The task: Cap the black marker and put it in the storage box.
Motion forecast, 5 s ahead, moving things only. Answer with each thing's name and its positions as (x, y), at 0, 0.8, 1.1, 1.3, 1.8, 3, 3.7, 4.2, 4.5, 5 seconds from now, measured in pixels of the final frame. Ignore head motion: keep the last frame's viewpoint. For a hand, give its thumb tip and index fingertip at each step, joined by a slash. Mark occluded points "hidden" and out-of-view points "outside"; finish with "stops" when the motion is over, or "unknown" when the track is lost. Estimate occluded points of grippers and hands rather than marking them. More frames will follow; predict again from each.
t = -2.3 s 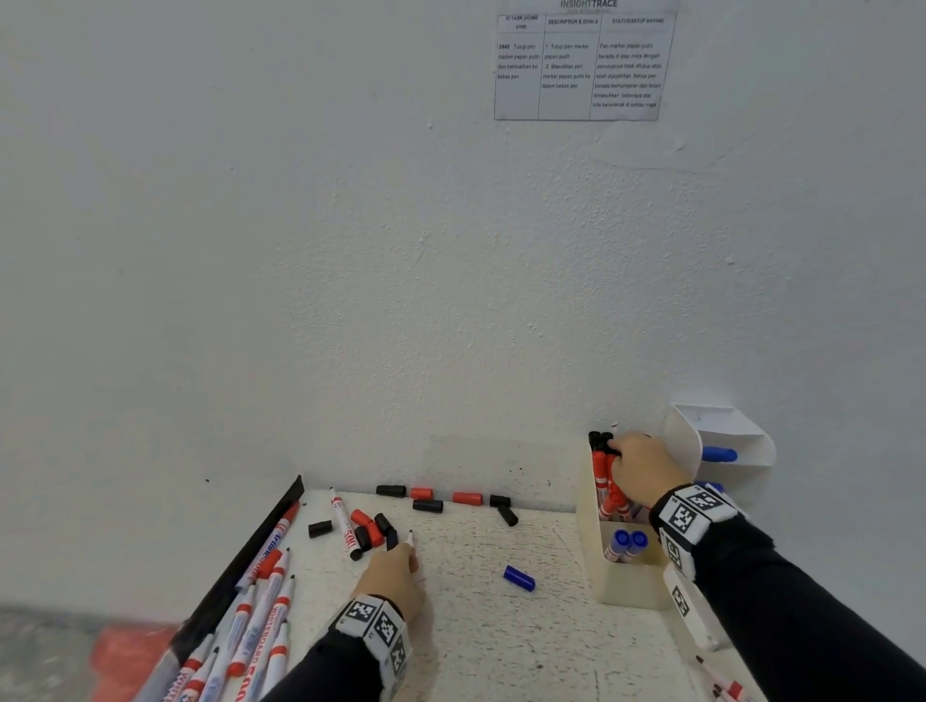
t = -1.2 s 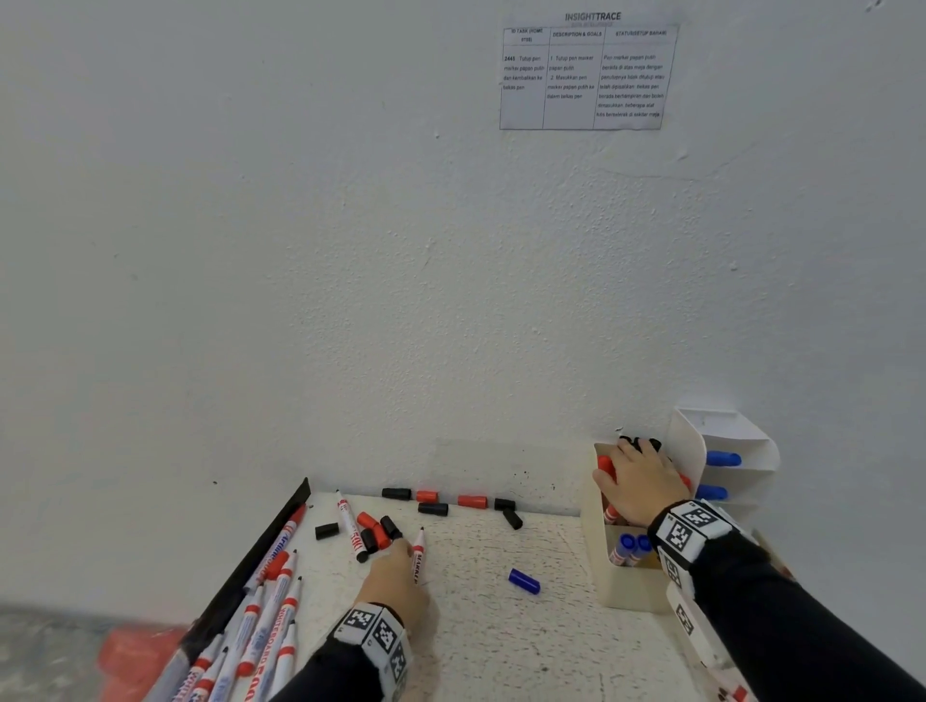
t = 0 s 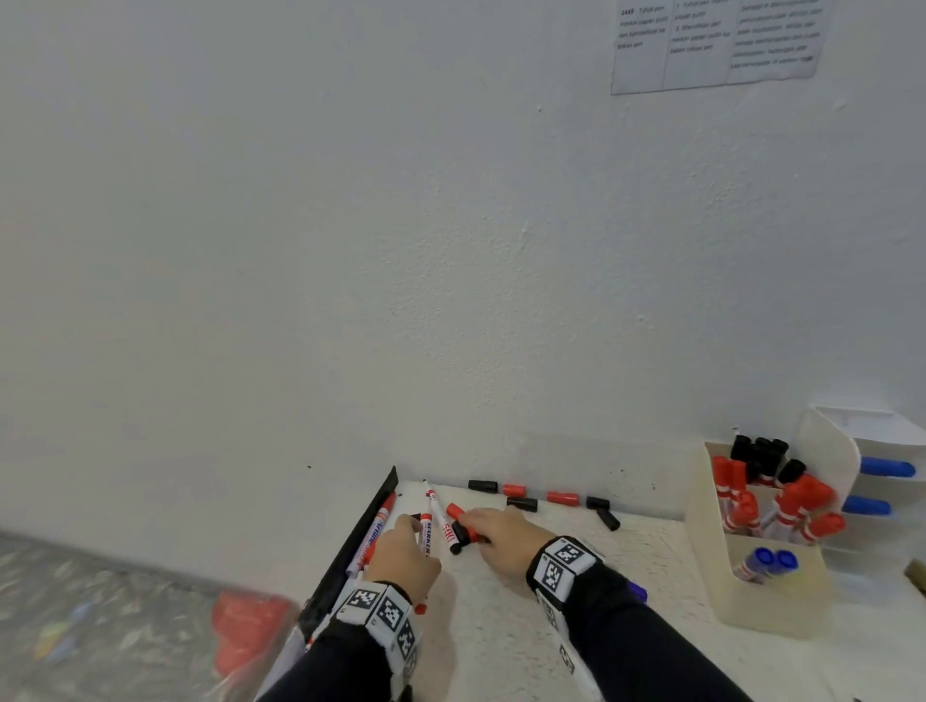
red whiteboard marker: (425, 550) (423, 540) (440, 540) (444, 540) (486, 555) (597, 573) (625, 579) (674, 478) (783, 443) (784, 458)
red marker cap: (473, 533) (497, 520) (504, 525) (506, 510) (583, 490) (643, 545) (645, 558) (695, 421) (806, 385) (805, 399)
left hand: (426, 561)/(420, 523) (424, 555)/(419, 523) (439, 559)/(436, 523) (443, 559)/(439, 527) (483, 554)/(479, 545) (582, 570)/(589, 565) (632, 557)/(628, 610) (550, 555)/(534, 540) (489, 548)/(469, 514) (464, 543)/(463, 527)
right hand: (489, 541)/(456, 516) (507, 518)/(490, 511) (515, 536)/(502, 534) (515, 531)/(504, 524) (575, 484)/(572, 480) (645, 541)/(623, 536) (627, 519)/(649, 562) (678, 417)/(672, 419) (796, 383)/(788, 380) (794, 397)/(787, 393)

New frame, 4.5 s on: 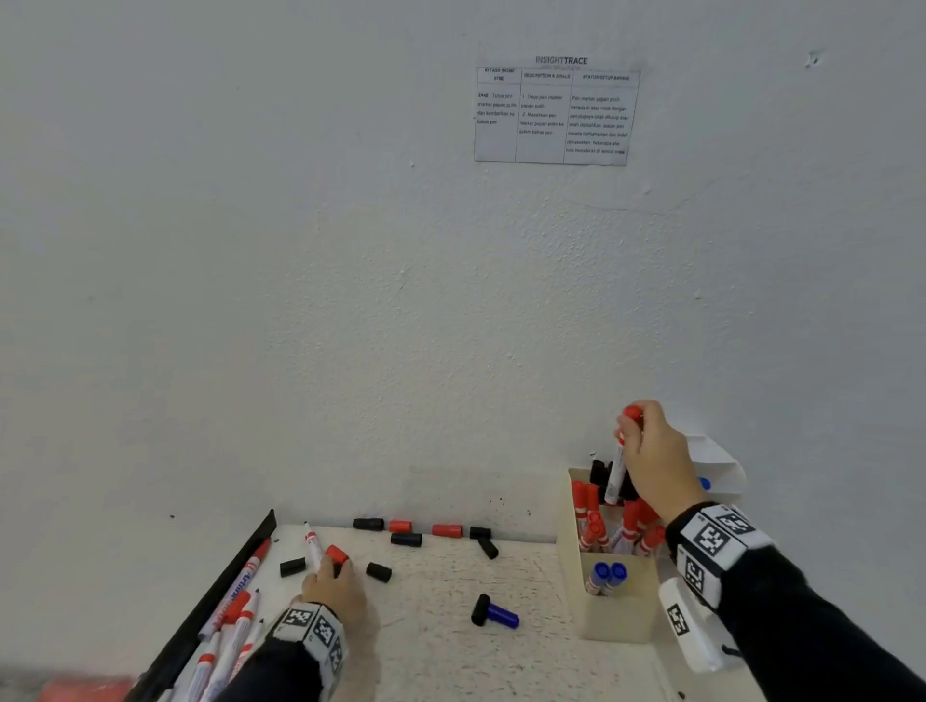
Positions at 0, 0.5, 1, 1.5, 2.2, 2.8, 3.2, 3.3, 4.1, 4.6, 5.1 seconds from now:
red whiteboard marker: (618, 466) (620, 480) (610, 521) hidden hidden hidden hidden hidden hidden hidden hidden
red marker cap: (632, 415) (633, 427) (608, 496) hidden hidden hidden hidden hidden hidden hidden hidden
black whiteboard marker: (315, 553) (319, 565) (318, 562) (338, 568) (328, 601) (302, 591) (330, 592) (344, 591) (415, 598) (427, 605) (551, 474)
black marker cap: (338, 588) (338, 588) (338, 588) (338, 588) (338, 588) (341, 612) (408, 553) (420, 539) (441, 575) (442, 587) (575, 428)
left hand: (365, 590)/(348, 555) (339, 587)/(341, 570) (328, 582)/(308, 555) (339, 584)/(337, 592) (336, 587)/(333, 588) (301, 581)/(306, 573) (323, 593)/(332, 582) (335, 593)/(345, 579) (413, 598)/(423, 591) (435, 584)/(430, 641) (266, 648)/(249, 621)
right hand: (625, 414)/(621, 411) (625, 426)/(622, 422) (601, 481)/(603, 487) (577, 502)/(583, 488) (540, 482)/(538, 470) (350, 626)/(326, 598) (404, 553)/(397, 538) (417, 542)/(409, 531) (448, 557)/(438, 565) (435, 546)/(448, 584) (561, 426)/(558, 424)

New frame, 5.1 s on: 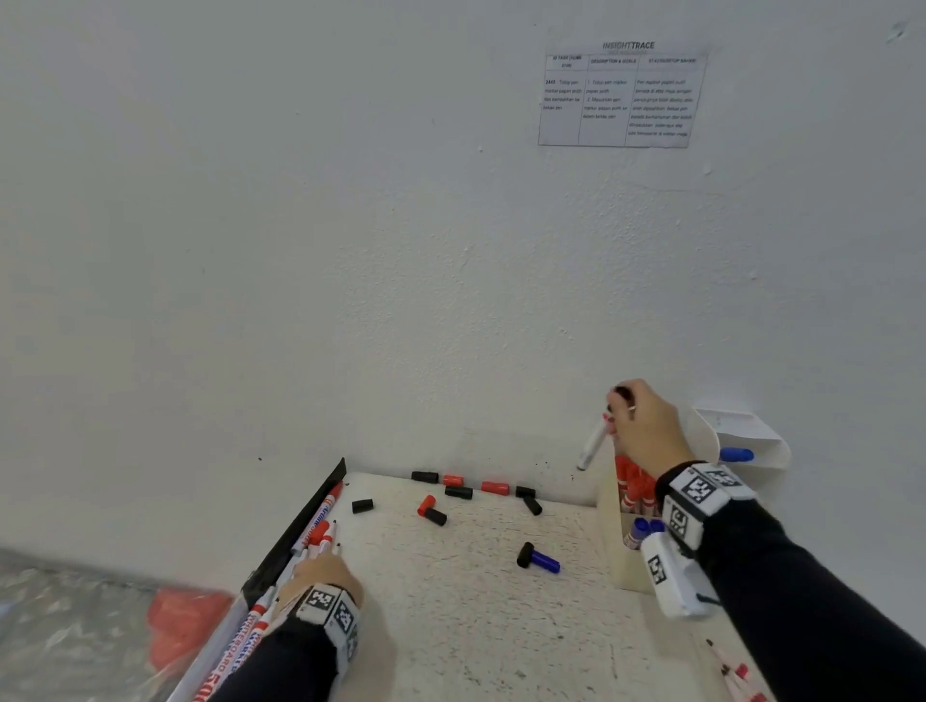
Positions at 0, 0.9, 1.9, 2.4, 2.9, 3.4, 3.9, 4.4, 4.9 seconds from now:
black whiteboard marker: (598, 436) (630, 462) (620, 460) (620, 460) (620, 460) (620, 460) (620, 460) (620, 460) hidden
black marker cap: (622, 395) (633, 439) (618, 441) (618, 441) (618, 441) (618, 441) (618, 441) (618, 441) hidden
black whiteboard marker: hidden (375, 654) (425, 567) (478, 588) (499, 581) (496, 582) (654, 439) (637, 447) (626, 461)
black marker cap: hidden (440, 655) (521, 562) (502, 567) (520, 562) (528, 532) (684, 407) (657, 424) (627, 440)
black whiteboard marker: hidden hidden (401, 550) (415, 573) (415, 573) (415, 573) (418, 563) (473, 575) (472, 574)
left hand: (346, 563)/(331, 542) (385, 569)/(378, 563) (433, 563)/(430, 551) (479, 578)/(489, 572) (505, 569)/(509, 597) (514, 533)/(527, 564) (426, 569)/(416, 556) (471, 568)/(480, 549) (472, 564)/(476, 538)
right hand: (609, 393)/(605, 393) (634, 447)/(630, 447) (513, 570)/(506, 562) (497, 575)/(482, 554) (514, 526)/(529, 573) (521, 508)/(529, 532) (676, 404)/(670, 396) (655, 423)/(653, 409) (628, 453)/(623, 444)

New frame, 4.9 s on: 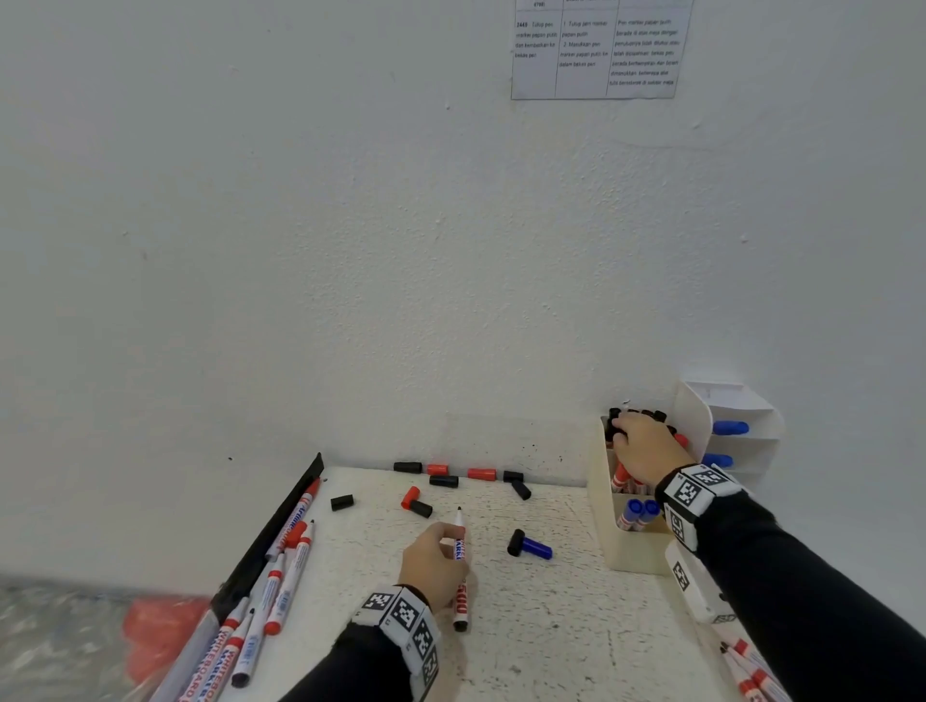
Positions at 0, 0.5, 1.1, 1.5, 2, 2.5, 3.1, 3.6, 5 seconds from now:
black whiteboard marker: (460, 570) (441, 563) (431, 564) (436, 542) (460, 551) (479, 554) (504, 554) (506, 515) (629, 419)
black marker cap: (515, 543) (515, 543) (513, 541) (503, 476) (504, 507) (509, 524) (518, 537) (535, 467) (641, 386)
red whiteboard marker: (291, 579) (291, 579) (291, 579) (291, 579) (291, 579) (291, 579) (291, 579) (291, 579) (307, 546)
left hand: (460, 558)/(463, 530) (443, 557)/(447, 529) (434, 561)/(440, 529) (433, 534)/(437, 522) (468, 547)/(468, 532) (480, 549)/(487, 539) (506, 535)/(509, 574) (418, 531)/(417, 524) (306, 560)/(291, 561)
right hand: (618, 432)/(612, 422) (517, 498)/(503, 486) (514, 535)/(498, 525) (495, 476)/(501, 472) (511, 491)/(499, 486) (514, 511)/(503, 509) (510, 501)/(523, 540) (528, 445)/(530, 464) (632, 390)/(641, 378)

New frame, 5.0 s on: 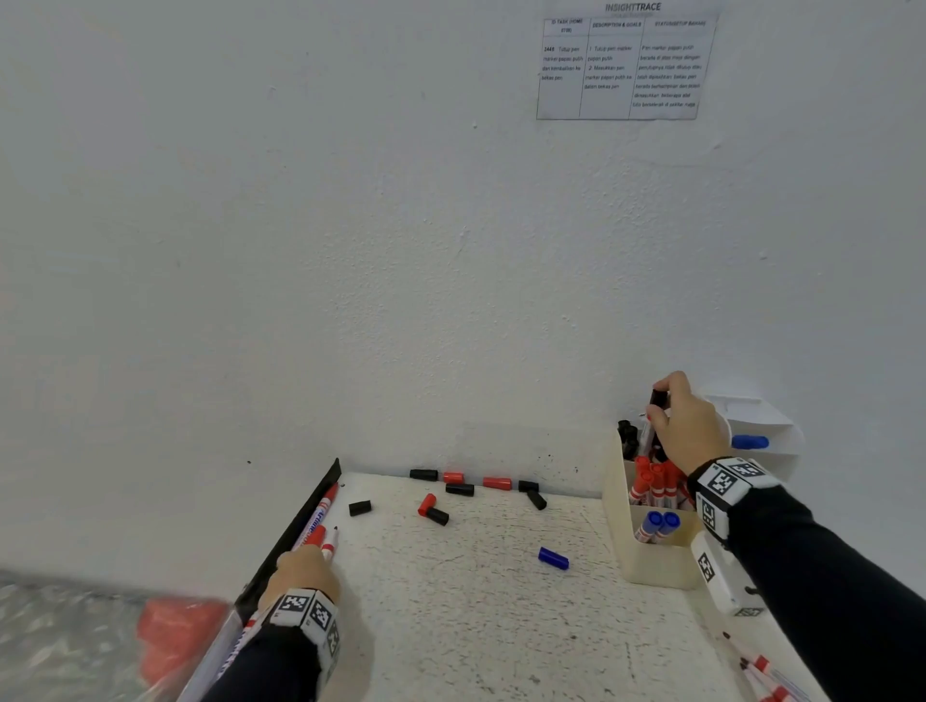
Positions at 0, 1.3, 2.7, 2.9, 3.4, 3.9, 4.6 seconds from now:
black whiteboard marker: (650, 431) (645, 454) hidden hidden hidden hidden hidden
black marker cap: (660, 398) (646, 434) hidden hidden hidden hidden hidden
red whiteboard marker: (327, 550) (419, 567) (394, 556) (374, 552) (364, 547) (397, 530) (476, 545)
red marker cap: (427, 504) (427, 504) (427, 504) (427, 504) (423, 507) (463, 468) (502, 517)
left hand: (327, 563)/(311, 565) (430, 549)/(419, 553) (400, 537)/(396, 543) (381, 533)/(379, 535) (373, 529)/(369, 531) (401, 527)/(397, 520) (464, 538)/(475, 537)
right hand: (651, 403)/(660, 391) (649, 422)/(654, 422) (570, 429)/(573, 414) (483, 462)/(476, 451) (420, 507)/(412, 499) (446, 479)/(446, 465) (495, 500)/(500, 522)

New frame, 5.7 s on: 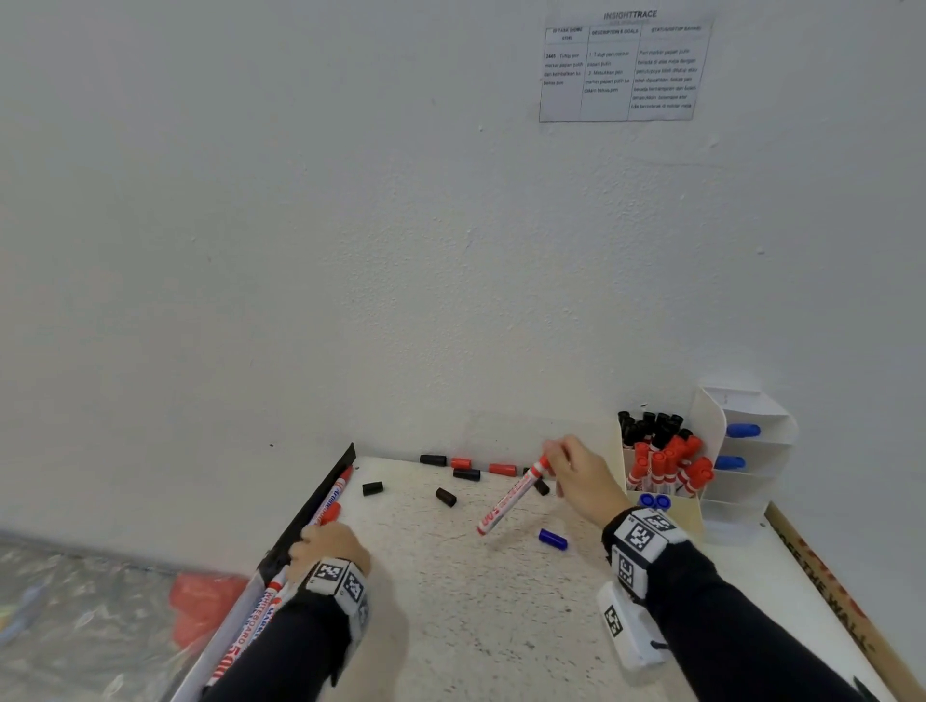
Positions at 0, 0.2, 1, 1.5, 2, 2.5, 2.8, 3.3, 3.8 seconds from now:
red whiteboard marker: (512, 496) (567, 445) (658, 442) (638, 466) (634, 470) hidden hidden hidden hidden
red marker cap: (547, 460) (607, 408) (683, 408) (649, 443) (642, 445) hidden hidden hidden hidden
black whiteboard marker: hidden hidden hidden (410, 544) (403, 547) (402, 525) (400, 529) (402, 528) (429, 532)
black marker cap: (446, 496) (446, 496) (446, 496) (446, 496) (446, 496) (446, 496) (446, 496) (447, 499) (469, 487)
left hand: (353, 542)/(331, 536) (327, 551)/(310, 536) (352, 549)/(340, 522) (414, 533)/(407, 525) (408, 534)/(402, 524) (405, 535)/(397, 519) (402, 539)/(394, 517) (402, 534)/(396, 514) (419, 538)/(426, 517)
right hand: (540, 442)/(539, 462) (596, 401)/(590, 409) (677, 404)/(672, 395) (646, 439)/(641, 444) (636, 442)/(631, 437) (564, 435)/(559, 436) (468, 504)/(455, 485) (446, 514)/(442, 508) (475, 486)/(459, 481)

